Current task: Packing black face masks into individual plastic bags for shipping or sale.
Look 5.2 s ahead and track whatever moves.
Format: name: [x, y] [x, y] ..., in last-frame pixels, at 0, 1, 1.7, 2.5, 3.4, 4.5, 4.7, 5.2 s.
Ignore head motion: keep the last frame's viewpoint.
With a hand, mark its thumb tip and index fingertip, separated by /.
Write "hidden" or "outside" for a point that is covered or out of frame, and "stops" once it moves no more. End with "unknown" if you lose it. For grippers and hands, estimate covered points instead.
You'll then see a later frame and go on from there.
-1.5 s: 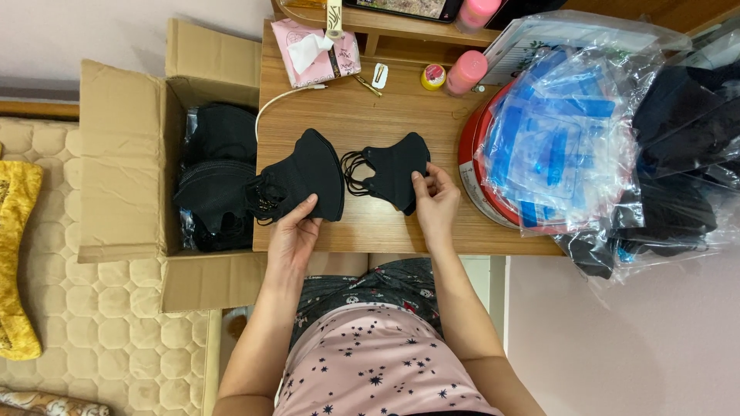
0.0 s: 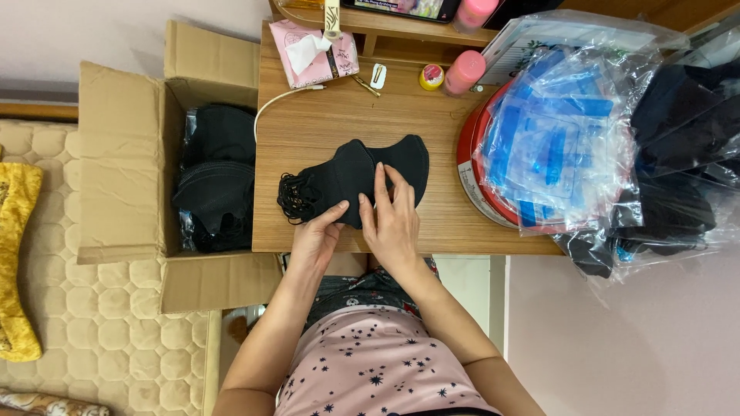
stack of black face masks: [335, 185] [330, 186] [322, 189] [302, 181] [333, 183] stops
black face mask: hidden [342, 177] [356, 180] [395, 168] [397, 167] [405, 162] stops
left hand: [346, 209]/[328, 194] [343, 212]/[327, 193] [343, 209]/[329, 193] [309, 203]/[300, 189] [342, 204]/[327, 186] [357, 209]/[340, 188] stops
right hand: [363, 195]/[375, 162] [357, 197]/[356, 192] [385, 194]/[388, 187] [417, 173]/[421, 172] [414, 176]/[421, 164] [363, 198]/[365, 188] [363, 200]/[364, 194] [368, 201]/[366, 196]

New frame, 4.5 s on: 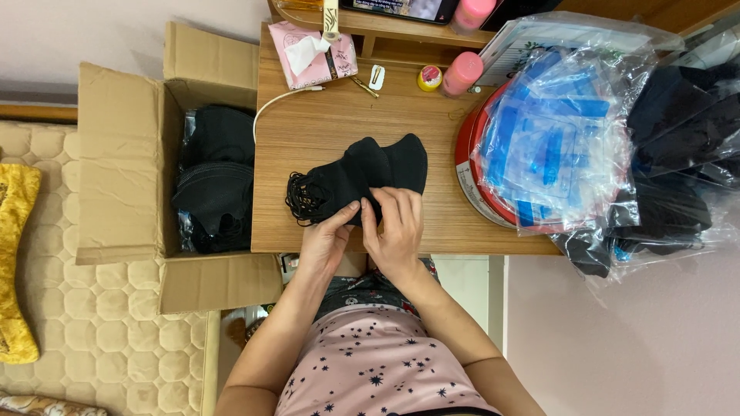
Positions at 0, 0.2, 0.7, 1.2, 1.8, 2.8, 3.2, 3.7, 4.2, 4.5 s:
stack of black face masks: [342, 186] [341, 186] [337, 187] [309, 183] [324, 183] [345, 186] [347, 187] [342, 191] [325, 178] [323, 177]
black face mask: [353, 177] [352, 177] [354, 177] [403, 162] [395, 169] [403, 161] [403, 161] [403, 161] hidden hidden
black face mask: hidden hidden hidden hidden hidden hidden hidden [354, 185] [409, 153] [395, 164]
left hand: [357, 210]/[339, 189] [356, 211]/[340, 191] [356, 211]/[340, 187] [322, 202]/[305, 184] [335, 204]/[318, 186] [353, 210]/[334, 190] [355, 211]/[334, 192] [356, 211]/[340, 193] [336, 193]/[319, 177] [334, 193]/[317, 179]
right hand: [363, 199]/[365, 188] [363, 200]/[364, 194] [368, 202]/[366, 197] [422, 172]/[423, 172] [410, 178]/[429, 165] [383, 192]/[393, 164] [371, 197]/[384, 165] [381, 198]/[383, 191] [429, 165]/[428, 167] [416, 173]/[419, 173]

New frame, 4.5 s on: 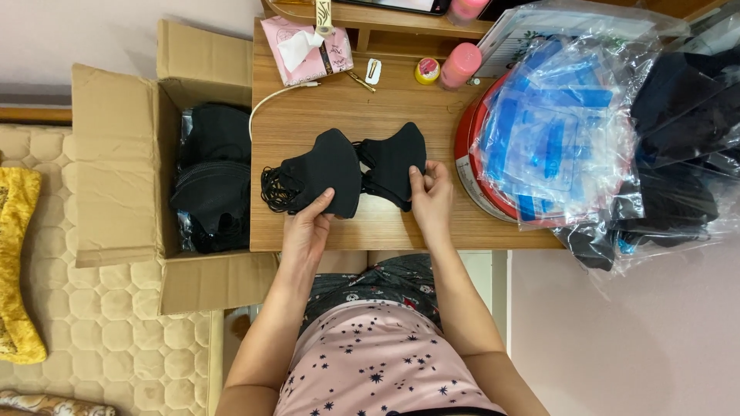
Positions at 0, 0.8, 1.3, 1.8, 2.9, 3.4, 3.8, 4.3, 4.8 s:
black face mask: hidden hidden hidden [339, 178] [405, 152] [390, 162] [390, 163] [392, 163] [397, 159]
right hand: [415, 170]/[418, 169] [396, 175]/[406, 152] [353, 200]/[367, 163] [356, 198]/[366, 164] [433, 163]/[431, 162] [415, 168]/[420, 162] [408, 172]/[419, 158] [411, 172]/[418, 158] [353, 202]/[370, 165]

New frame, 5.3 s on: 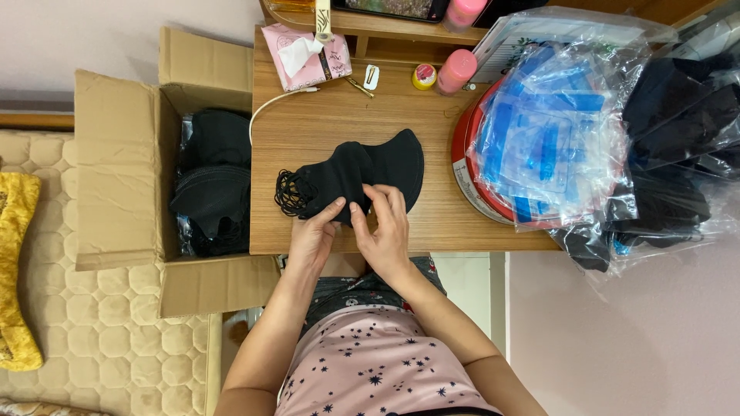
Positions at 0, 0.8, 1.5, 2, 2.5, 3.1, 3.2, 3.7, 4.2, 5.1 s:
stack of black face masks: [328, 187] [328, 190] [317, 183] [322, 184] [327, 186] [336, 185] [337, 185] [330, 188] [329, 193] [312, 186]
black face mask: [339, 180] [345, 183] [401, 157] [392, 168] [391, 169] [397, 163] [397, 163] [397, 163] [397, 163] hidden
black face mask: hidden hidden hidden hidden hidden hidden hidden [339, 181] [344, 185] [394, 164]
left hand: [343, 204]/[319, 184] [346, 204]/[323, 181] [326, 202]/[313, 185] [329, 203]/[319, 188] [334, 205]/[318, 186] [346, 200]/[321, 181] [347, 201]/[323, 182] [347, 203]/[324, 184] [351, 205]/[330, 184] [321, 207]/[311, 190]
right hand: [354, 206]/[358, 186] [378, 194]/[374, 188] [426, 170]/[424, 169] [415, 178]/[422, 165] [411, 180]/[423, 162] [366, 195]/[377, 163] [364, 196]/[376, 162] [349, 206]/[356, 178] [365, 200]/[363, 191] [415, 173]/[414, 171]

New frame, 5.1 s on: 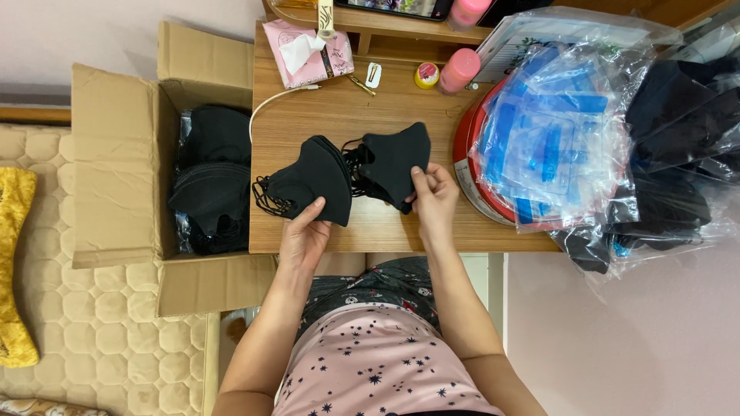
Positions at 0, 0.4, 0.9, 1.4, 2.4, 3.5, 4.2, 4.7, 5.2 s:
stack of black face masks: [312, 183] [316, 183] [320, 185] [331, 187] [326, 188] [324, 191] [323, 189] [324, 189] [329, 189]
black face mask: hidden hidden hidden hidden [337, 182] [389, 175] [391, 165] stops
left hand: [322, 204]/[311, 187] [325, 205]/[315, 185] [330, 205]/[314, 183] [340, 205]/[319, 182] [343, 208]/[322, 185] [336, 205]/[321, 185] stops
right hand: [417, 170]/[415, 168] [412, 172]/[419, 163] [411, 174]/[417, 158] [401, 177]/[406, 158] [349, 202]/[348, 191] [420, 186]/[416, 180] [409, 172]/[416, 162] [409, 173]/[422, 157] [406, 174]/[419, 151]

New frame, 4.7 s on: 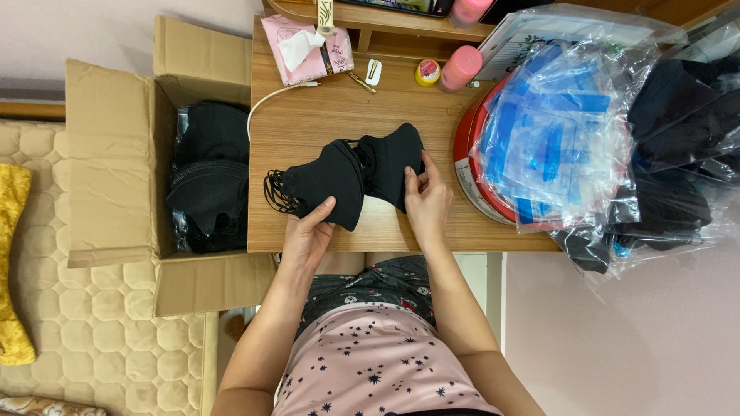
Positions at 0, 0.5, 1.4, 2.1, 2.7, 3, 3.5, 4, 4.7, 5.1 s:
black face mask: hidden hidden hidden hidden [340, 182] [342, 181] [351, 183] [423, 160] [395, 164] [393, 164]
left hand: [331, 203]/[314, 181] [335, 203]/[316, 181] [342, 200]/[320, 179] [343, 201]/[320, 179] [344, 204]/[321, 182] [344, 204]/[322, 181] [346, 203]/[329, 181] [334, 205]/[317, 182] stops
right hand: [410, 171]/[422, 155] [407, 172]/[420, 149] [353, 200]/[364, 182] [360, 193]/[367, 171] [356, 195]/[365, 191] [357, 198]/[360, 197] [385, 192]/[388, 190] [454, 167]/[459, 165] [416, 164]/[423, 165] [414, 165]/[427, 158]

